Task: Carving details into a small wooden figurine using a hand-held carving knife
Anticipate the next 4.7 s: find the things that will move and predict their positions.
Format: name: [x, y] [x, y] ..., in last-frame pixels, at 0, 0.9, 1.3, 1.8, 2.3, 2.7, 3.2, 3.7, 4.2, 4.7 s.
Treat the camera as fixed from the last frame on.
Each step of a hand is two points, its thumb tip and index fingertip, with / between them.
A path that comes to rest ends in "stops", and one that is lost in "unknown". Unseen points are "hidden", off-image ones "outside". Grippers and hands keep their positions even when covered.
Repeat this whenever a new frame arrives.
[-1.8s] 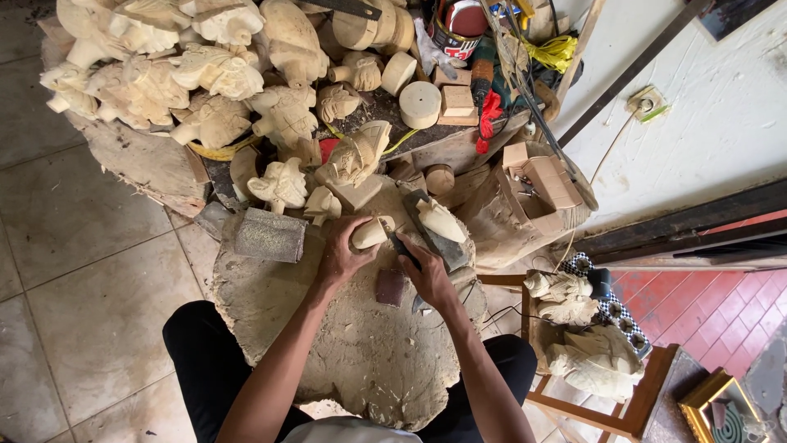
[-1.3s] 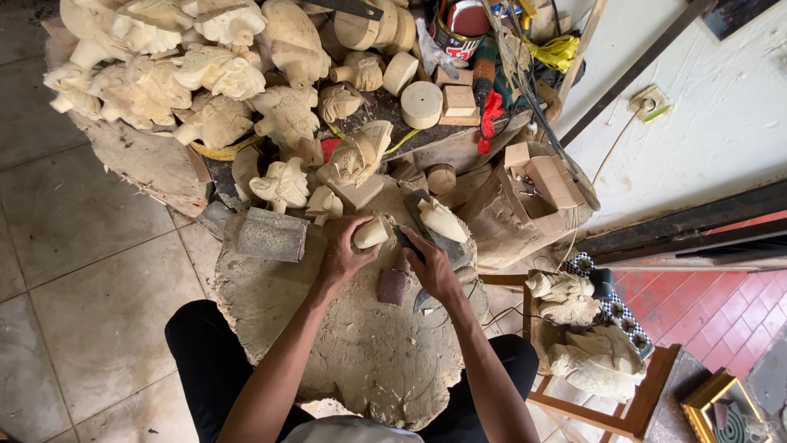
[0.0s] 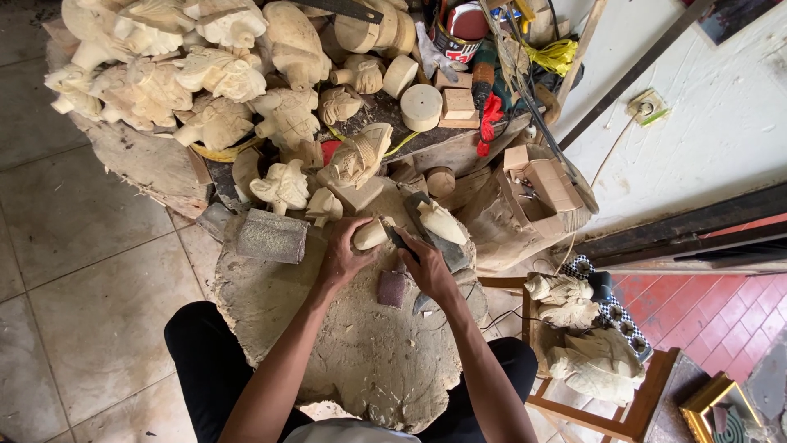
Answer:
left hand: [380, 248]/[374, 223] [380, 248]/[375, 224] [378, 245]/[371, 222] [374, 243]/[366, 220] [373, 240]/[362, 214] [375, 241]/[365, 217] [371, 245]/[357, 212] [371, 246]/[364, 212] stops
right hand: [398, 253]/[397, 230] [399, 253]/[394, 229] [400, 261]/[397, 238] [404, 267]/[400, 246] [403, 265]/[399, 241] [406, 263]/[403, 241] [408, 265]/[403, 243] [398, 258]/[394, 233] [400, 252]/[397, 226] [401, 254]/[396, 226]

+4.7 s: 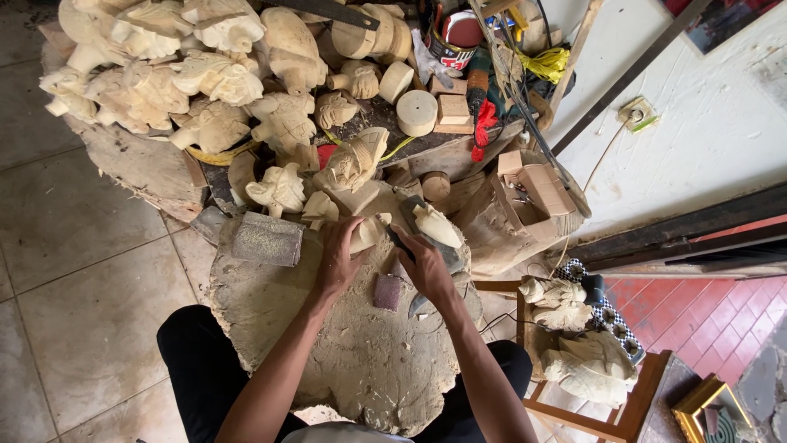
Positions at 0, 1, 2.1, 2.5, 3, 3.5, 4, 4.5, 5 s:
left hand: [374, 248]/[363, 219] [368, 243]/[353, 216] [366, 237]/[345, 212] [368, 239]/[348, 213] stops

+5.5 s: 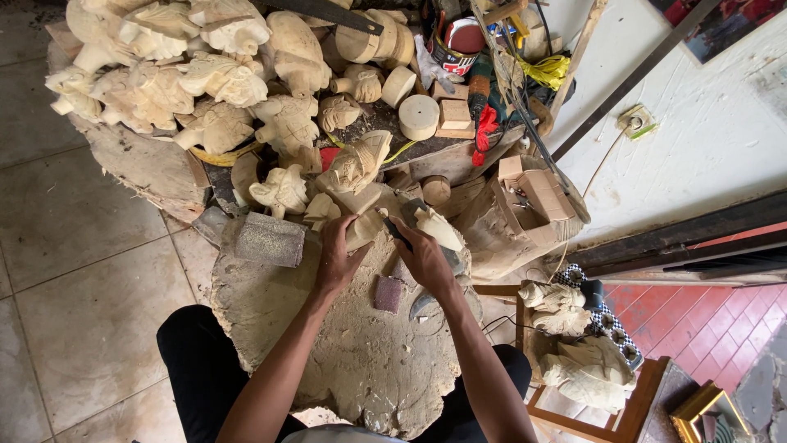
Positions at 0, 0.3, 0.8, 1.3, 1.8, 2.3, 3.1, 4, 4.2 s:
black-handled carving knife: [392, 229] [391, 229] [391, 231] [389, 232] [392, 229] [389, 232] [388, 238] [385, 250] [383, 250]
right hand: [396, 246]/[391, 222] [396, 246]/[389, 223] [391, 246]/[385, 222] [391, 246]/[386, 225] [395, 246]/[390, 223] [392, 247]/[387, 226] [394, 259]/[387, 234] [390, 267]/[384, 242] [385, 264]/[380, 240]

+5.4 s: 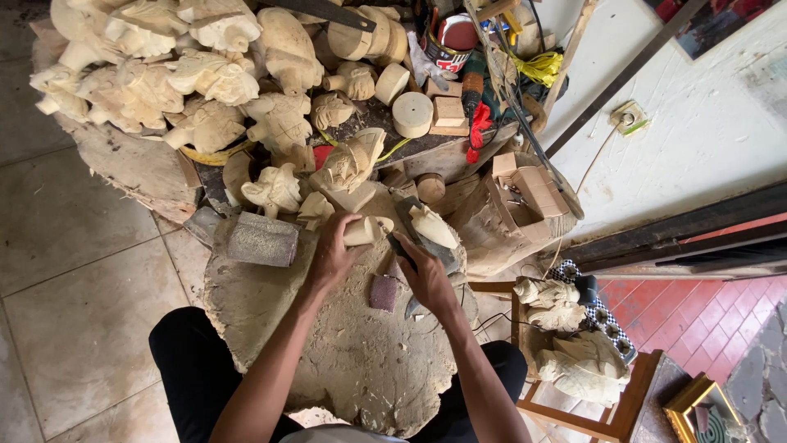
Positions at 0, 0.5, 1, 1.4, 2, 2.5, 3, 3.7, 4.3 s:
left hand: [371, 246]/[359, 216] [357, 241]/[369, 213] [368, 250]/[364, 210] [360, 253]/[376, 208] [377, 251]/[372, 206] [382, 254]/[368, 205] stops

